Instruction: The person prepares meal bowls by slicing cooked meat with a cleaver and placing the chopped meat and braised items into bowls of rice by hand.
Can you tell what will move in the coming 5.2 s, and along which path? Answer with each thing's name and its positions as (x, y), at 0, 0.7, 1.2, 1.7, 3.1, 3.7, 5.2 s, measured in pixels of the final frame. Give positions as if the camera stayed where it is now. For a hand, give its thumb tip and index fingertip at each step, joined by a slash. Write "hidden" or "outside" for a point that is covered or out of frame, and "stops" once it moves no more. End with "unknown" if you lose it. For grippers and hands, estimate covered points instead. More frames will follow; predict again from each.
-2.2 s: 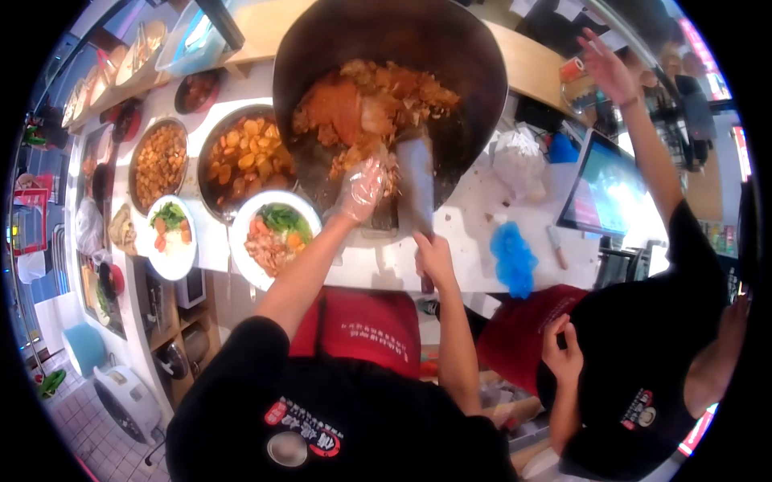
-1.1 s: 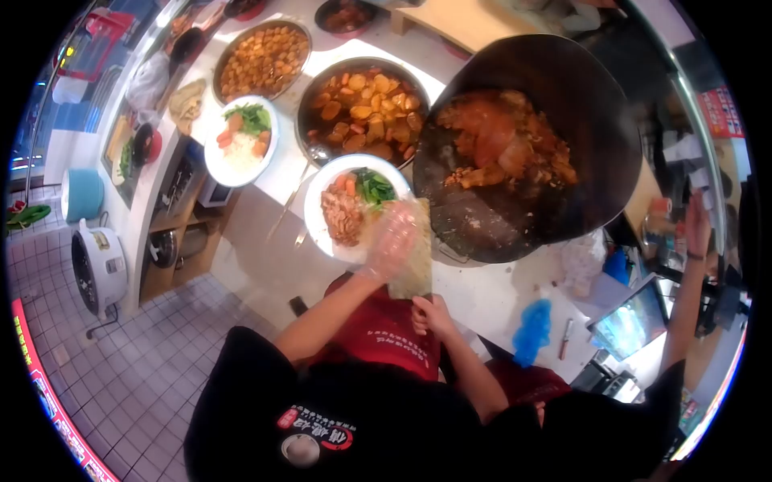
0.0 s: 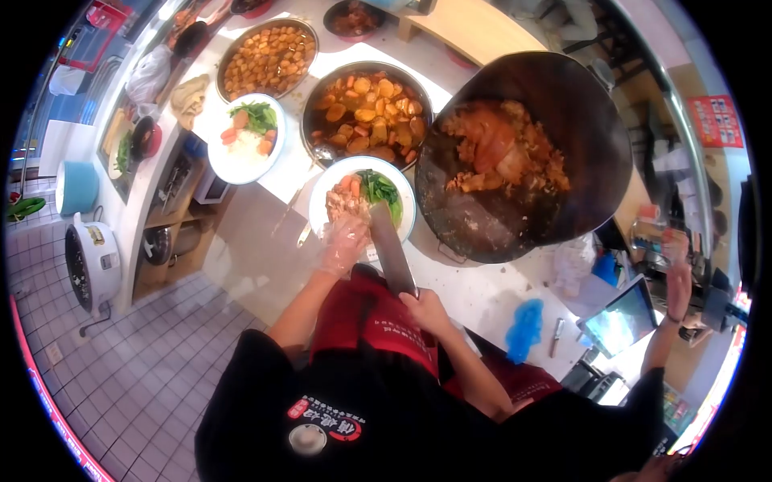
steel cleaver with red-brown handle: (391, 251) (439, 260) (508, 265) (519, 252) (524, 225) stops
left hand: (362, 236)/(365, 223) (372, 225)/(375, 219) (374, 207)/(352, 175) (439, 194)/(399, 132) (416, 181)/(426, 177) (179, 152)/(192, 138) (193, 88)/(207, 85)
right hand: (404, 293)/(411, 305) (440, 302)/(447, 316) (488, 301)/(488, 313) (500, 286)/(495, 300) (527, 254)/(515, 262) (279, 248)/(290, 226) (278, 56)/(283, 59)

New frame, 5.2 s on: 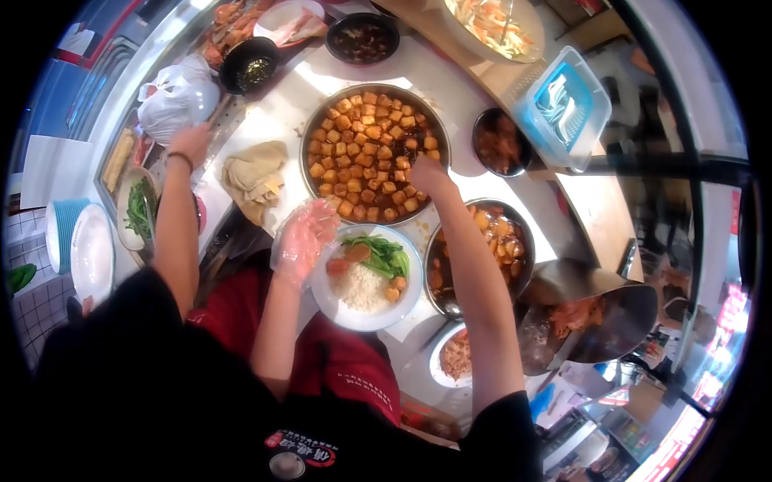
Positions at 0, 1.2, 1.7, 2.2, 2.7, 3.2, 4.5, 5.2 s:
metal ladle: (413, 157) (410, 167) (412, 196) (420, 165) (378, 160) (375, 168) (396, 184) (399, 189)
left hand: (305, 209)/(322, 202) (298, 202)/(316, 198) (309, 212)/(325, 204) (306, 213)/(321, 206) (257, 208)/(275, 201) (248, 198)/(264, 193) (274, 207)/(289, 202) (276, 195)/(291, 192)
right hand: (417, 174)/(417, 174) (437, 187)/(428, 188) (438, 224)/(428, 213) (425, 210)/(425, 199) (386, 168)/(391, 174) (400, 175)/(392, 176) (415, 193)/(410, 194) (431, 197)/(419, 196)

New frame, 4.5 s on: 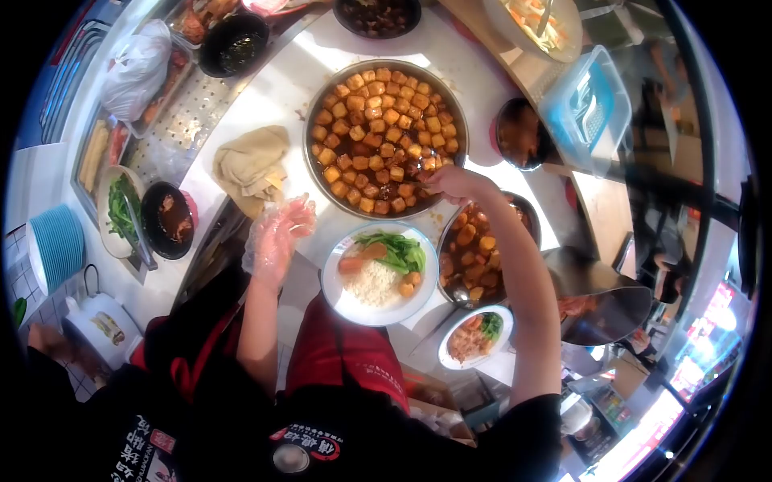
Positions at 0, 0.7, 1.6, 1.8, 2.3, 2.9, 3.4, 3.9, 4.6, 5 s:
metal ladle: (415, 176) (419, 182) (402, 191) (405, 194) (443, 151) (451, 159) (427, 155) (410, 123) (425, 145) (428, 157)
braised poultry leg: hidden hidden (366, 180) (359, 178) (400, 122) hidden hidden hidden hidden hidden
left hand: (283, 212)/(300, 203) (285, 198)/(301, 191) (276, 206)/(292, 197) (279, 208)/(294, 199) (290, 206)/(307, 199) (282, 214)/(299, 206) (265, 220)/(284, 212) (257, 217)/(277, 210) (311, 177)/(319, 169) (384, 136)/(381, 131)
right hand: (437, 188)/(429, 187) (453, 193)/(439, 190) (444, 199)/(432, 201) (451, 210)/(436, 208) (477, 190)/(467, 183) (470, 199)/(470, 180) (433, 151)/(432, 156) (434, 140)/(426, 139) (445, 160)/(437, 151) (445, 174)/(435, 169)

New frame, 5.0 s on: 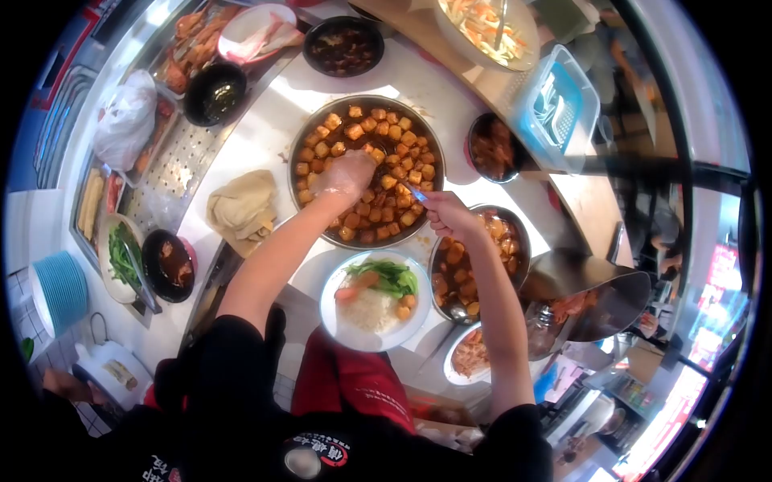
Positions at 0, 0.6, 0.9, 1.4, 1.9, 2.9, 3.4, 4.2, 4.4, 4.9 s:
metal ladle: (405, 184) (418, 181) (424, 197) (436, 231) (433, 200) (397, 196) (389, 203) (373, 187) (370, 188) (382, 186)
braised poultry leg: hidden (354, 162) (338, 168) (348, 173) (326, 168) (327, 167) (327, 167) hidden hidden hidden
left hand: (363, 169)/(360, 165) (338, 167)/(340, 164) (320, 175)/(321, 171) (326, 165)/(332, 180) (314, 160)/(313, 161) (267, 195)/(282, 203) (255, 187)/(266, 197) (249, 194)/(261, 201) (240, 195)/(253, 201) (260, 192)/(271, 200)
right hand: (424, 198)/(414, 194) (445, 221)/(437, 200) (449, 251)/(443, 227) (446, 278)/(444, 260) (443, 228)/(441, 224) (414, 210)/(405, 205) (424, 236)/(415, 224) (382, 188)/(380, 193) (383, 187)/(376, 190) (400, 204)/(391, 198)

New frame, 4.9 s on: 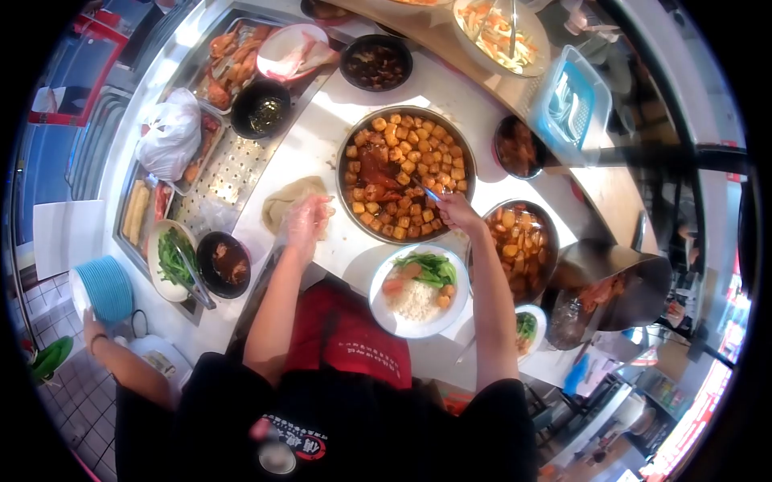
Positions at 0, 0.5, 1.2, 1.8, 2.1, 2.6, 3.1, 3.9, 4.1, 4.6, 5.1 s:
metal ladle: (421, 187) (422, 202) (425, 177) (427, 179) (430, 194) (445, 210) (442, 213) (465, 239) (466, 244) (449, 252) (444, 270)
braised poultry leg: hidden hidden hidden (422, 149) (425, 159) (437, 161) (425, 162) (401, 174) (395, 191) (402, 203) (387, 197)
left hand: (316, 195)/(326, 201) (321, 192)/(331, 196) (324, 195)/(334, 199) (341, 199)/(349, 204) (377, 180)/(375, 181) (429, 176)/(418, 167) (410, 184)/(399, 183) (387, 185)/(383, 190) (380, 199)/(378, 206) (389, 204)/(382, 215) (371, 212)/(364, 212)
right hand: (437, 201)/(429, 197) (440, 203)/(432, 200) (435, 177)/(429, 175) (440, 204)/(432, 198) (445, 218)/(439, 214) (460, 240)/(450, 233) (453, 239)/(444, 231) (479, 274)/(477, 264) (477, 285)/(476, 274) (468, 295)/(463, 292) (474, 329)/(464, 323)

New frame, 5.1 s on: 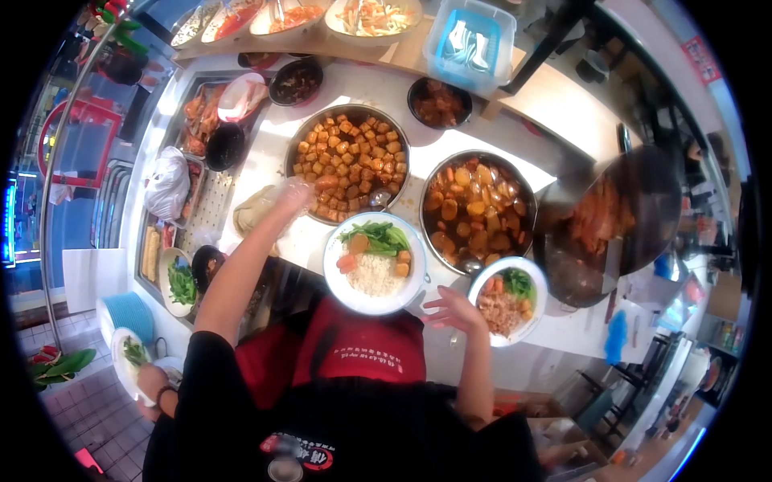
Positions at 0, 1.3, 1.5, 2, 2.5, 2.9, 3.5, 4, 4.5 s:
steel cleaver with red-brown handle: (613, 261) (613, 261) (610, 265) (627, 286) (625, 283) (617, 273) (608, 278) (619, 274) (612, 272)
braised poultry leg: (323, 183) (623, 268) (618, 269) (607, 271) stops
left hand: (311, 198)/(308, 201) (609, 270)/(604, 264) (604, 276)/(602, 263) (595, 268)/(593, 263) (592, 279)/(599, 273) (589, 280)/(594, 274) stops
right hand: (439, 291)/(435, 291) (611, 319)/(615, 312) (611, 307)/(612, 301) (621, 323)/(621, 324) (620, 316)/(617, 318) (617, 309)/(616, 311) (610, 307)/(609, 310) (619, 310)/(617, 311) (614, 306)/(614, 307)

